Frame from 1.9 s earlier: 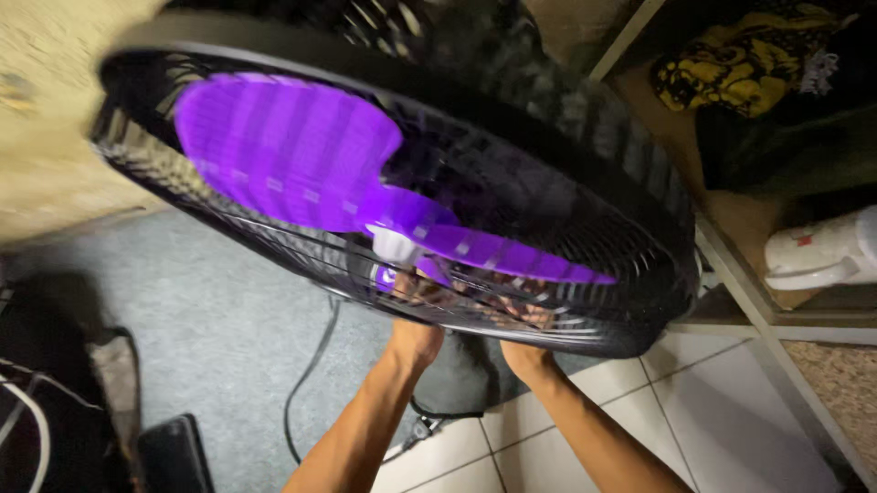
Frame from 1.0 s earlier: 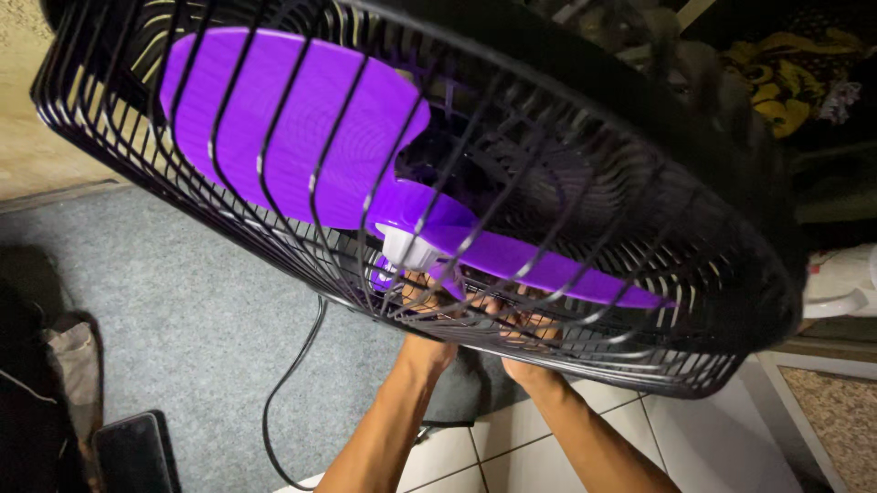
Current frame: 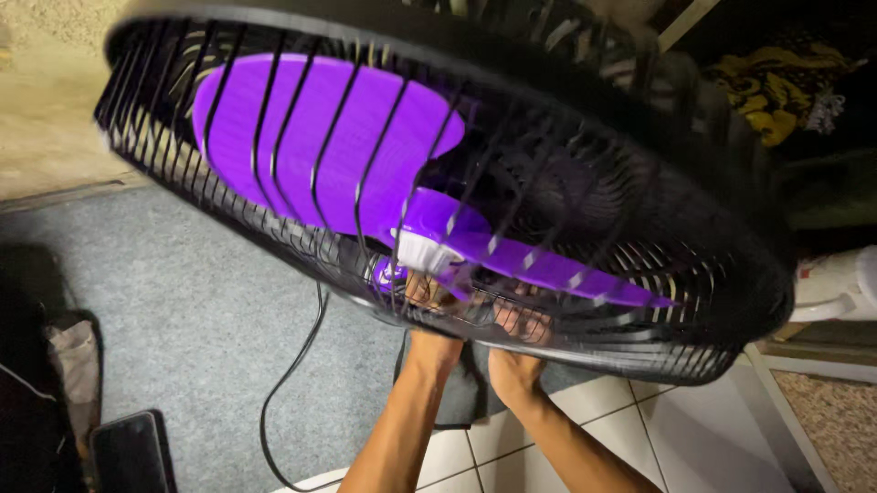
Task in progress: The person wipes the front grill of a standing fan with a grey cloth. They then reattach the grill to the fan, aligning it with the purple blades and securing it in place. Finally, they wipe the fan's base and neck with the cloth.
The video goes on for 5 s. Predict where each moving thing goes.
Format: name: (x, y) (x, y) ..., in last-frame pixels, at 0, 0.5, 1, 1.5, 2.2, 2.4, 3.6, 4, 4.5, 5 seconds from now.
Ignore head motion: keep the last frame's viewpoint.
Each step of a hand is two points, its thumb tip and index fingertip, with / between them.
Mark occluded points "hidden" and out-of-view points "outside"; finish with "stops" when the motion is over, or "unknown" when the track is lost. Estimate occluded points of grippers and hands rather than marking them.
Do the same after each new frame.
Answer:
black fan with purple blades: (445, 203) (479, 204) (475, 200) (478, 187) (449, 188) (469, 213) (496, 190) (492, 200) (478, 197) (497, 188)
left hand: (465, 291)/(459, 268) (449, 280)/(437, 248) (325, 267)/(332, 232) (282, 259)/(308, 218) (232, 275)/(250, 225) (275, 265)/(283, 210) (300, 264)/(285, 201) (301, 265)/(299, 215) (293, 301)/(316, 279) (340, 248)/(338, 230)
right hand: (497, 317)/(504, 311) (502, 309)/(514, 310) (444, 327)/(458, 321) (359, 308)/(361, 265) (332, 304)/(335, 269) (321, 303)/(323, 268) (331, 286)/(353, 252) (337, 291)/(361, 250) (410, 390)/(386, 323) (393, 341)/(365, 294)

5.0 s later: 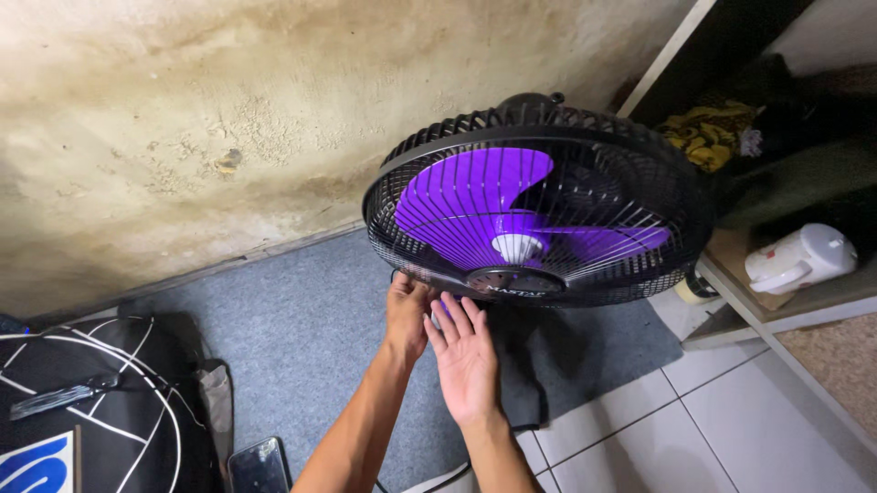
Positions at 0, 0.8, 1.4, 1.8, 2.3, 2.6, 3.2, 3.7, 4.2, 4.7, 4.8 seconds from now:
left hand: (429, 277)/(427, 265) (428, 271)/(434, 269) (427, 275)/(430, 273) (432, 292)/(431, 270) (438, 283)/(430, 272) (416, 288)/(409, 248) (381, 251)/(365, 211) (386, 253)/(367, 218) (378, 258)/(378, 243) (362, 239)/(361, 224) (360, 229)/(359, 214)
right hand: (487, 319)/(460, 296) (512, 306)/(462, 292) (452, 298)/(461, 276) (463, 295)/(470, 280) (458, 295)/(471, 277) (462, 303)/(465, 275) (417, 290)/(400, 262) (433, 283)/(397, 256) (447, 293)/(395, 262) (467, 301)/(453, 274) (458, 298)/(449, 274)

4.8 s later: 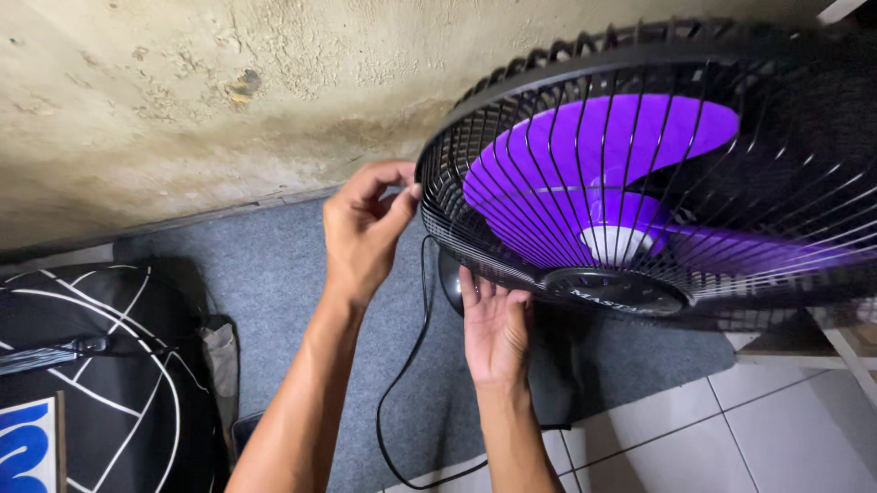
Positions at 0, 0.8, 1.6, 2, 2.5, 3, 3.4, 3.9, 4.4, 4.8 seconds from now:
black fan with purple blades: (644, 192) (622, 196) (636, 205) (637, 207) (646, 193) (651, 207) (683, 245) (717, 254) (732, 253) (743, 237)
left hand: (415, 192)/(417, 172) (422, 155)/(425, 139) (418, 176)/(424, 144) (438, 207)/(425, 142) (445, 209)/(427, 149) (493, 215)/(408, 100) (585, 288)/(494, 116) (621, 291)/(547, 129) (599, 156)/(550, 20) (638, 137)/(582, 18)
right hand: (525, 295)/(513, 261) (495, 278)/(513, 259) (505, 285)/(496, 250) (518, 288)/(494, 236) (520, 282)/(501, 236) (444, 368)/(466, 309) outside (822, 104)/outside (871, 91)/outside (850, 141)/(871, 20)

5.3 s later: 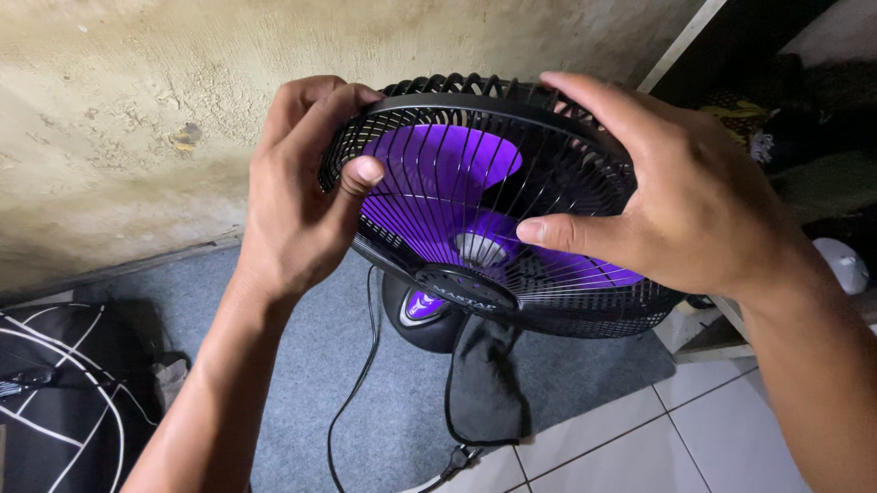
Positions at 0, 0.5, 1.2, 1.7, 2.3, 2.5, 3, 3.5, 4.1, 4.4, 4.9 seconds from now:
left hand: (392, 166)/(372, 94) (459, 280)/(392, 88) (469, 274)/(393, 84) (469, 274)/(393, 82) (484, 260)/(362, 161) (498, 334)/(392, 258) (514, 335)/(420, 278) (483, 322)/(375, 261) (313, 248)/(332, 218) (313, 244)/(340, 216) (326, 253)/(333, 225)
right hand: (523, 240)/(551, 82) (543, 240)/(594, 89) (592, 283)/(690, 157) (615, 285)/(693, 177) (666, 218)/(686, 191) (666, 238)/(677, 157) (665, 247)/(649, 169) (659, 257)/(649, 169) (641, 336)/(723, 278) (587, 392)/(640, 338) (560, 410)/(581, 355)

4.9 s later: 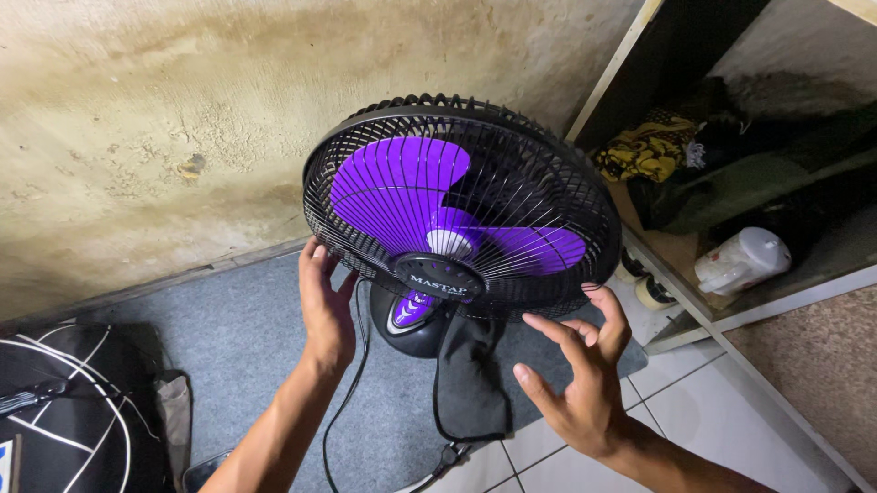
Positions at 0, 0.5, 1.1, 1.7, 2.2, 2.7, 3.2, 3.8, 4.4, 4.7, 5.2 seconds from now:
black fan with purple blades: (459, 223) (456, 226) (459, 222) (455, 225) (463, 224) (494, 213) (522, 203) (490, 229) (481, 201) stops
grey cloth: (470, 383) (470, 383) (470, 383) (470, 383) (470, 383) (470, 383) (470, 383) (470, 383) (470, 383) (465, 393) (405, 360)
black power cord with plug: (343, 403) (343, 403) (343, 403) (343, 403) (359, 350) (317, 323) (258, 310) (114, 202) (139, 201) (230, 259) (222, 467)
left hand: (317, 253)/(322, 232) (333, 256)/(320, 235) (369, 262)/(333, 231) (382, 351)/(354, 316) (370, 357)/(360, 347) (327, 335)/(327, 334) (280, 312)/(286, 315) (155, 233)/(167, 230) (184, 228)/(195, 226) (275, 270)/(282, 264) (389, 344)/(385, 313)
right hand: (519, 367)/(531, 317) (522, 350)/(542, 305) (529, 299)/(546, 287) (485, 397)/(474, 366) (443, 302)/(457, 286) unknown

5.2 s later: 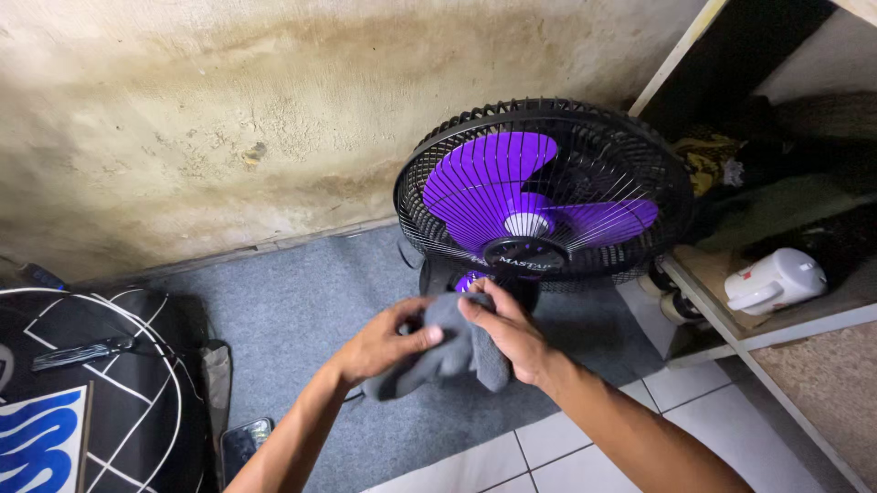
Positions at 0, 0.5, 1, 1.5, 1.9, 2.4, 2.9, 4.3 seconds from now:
grey cloth: (445, 349) (455, 360) (491, 335) (360, 307) (336, 251) (343, 262) (283, 251) (311, 406)
black power cord with plug: (351, 397) (371, 395) (398, 300) (338, 376) (328, 312) (337, 321) (395, 308) (380, 283)
left hand: (441, 330)/(435, 302) (411, 365)/(393, 360) (445, 358)/(442, 297) (350, 258)/(352, 253) (294, 207)/(300, 201) (315, 223)/(320, 216) (251, 233)/(252, 227) (306, 451)/(286, 430)
right hand: (465, 305)/(470, 304) (504, 347)/(488, 309) (493, 346)/(471, 311) (478, 321)/(483, 288) (398, 408)/(388, 351) (318, 366)/(319, 370) (386, 336)/(395, 334) (305, 398)/(300, 363)

